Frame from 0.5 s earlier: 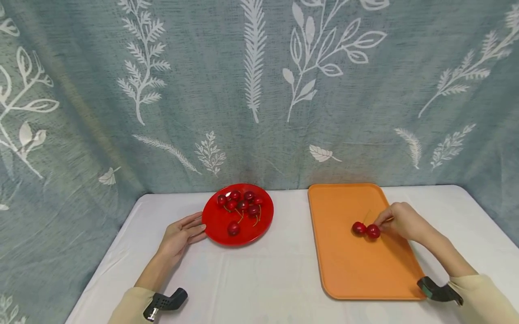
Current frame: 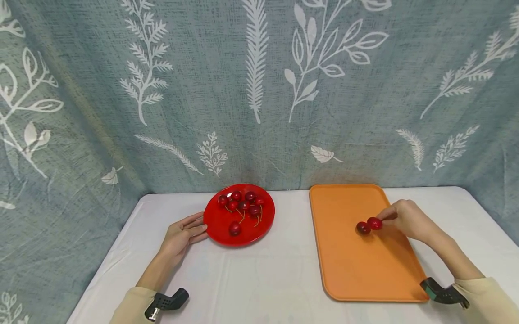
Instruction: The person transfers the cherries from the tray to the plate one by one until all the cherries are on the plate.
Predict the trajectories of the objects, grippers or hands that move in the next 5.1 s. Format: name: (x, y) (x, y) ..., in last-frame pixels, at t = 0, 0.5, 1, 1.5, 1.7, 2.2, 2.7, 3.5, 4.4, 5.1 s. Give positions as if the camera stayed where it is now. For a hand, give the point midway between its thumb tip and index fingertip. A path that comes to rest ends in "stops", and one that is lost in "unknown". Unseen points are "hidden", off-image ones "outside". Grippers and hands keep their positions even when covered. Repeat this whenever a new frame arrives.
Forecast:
red cherry: (375, 223) (350, 205) (326, 202) (302, 203) (292, 204) (267, 210) (249, 213) (245, 216) stops
right hand: (363, 222) (341, 215) (319, 214) (299, 213) (290, 213) (265, 217) (249, 221) (246, 218) (263, 205) (298, 201)

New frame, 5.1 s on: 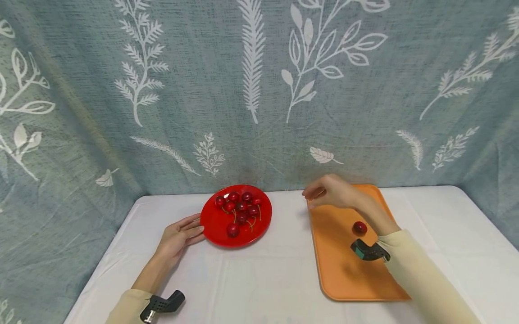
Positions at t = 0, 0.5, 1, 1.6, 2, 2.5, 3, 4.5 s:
dark red cherry: (359, 229) (359, 229) (359, 229) (358, 224) (358, 212) (341, 207) (298, 209) (241, 231)
right hand: (295, 200) (327, 206) (350, 220) (350, 226) (349, 220) (335, 213) (297, 213) (241, 220)

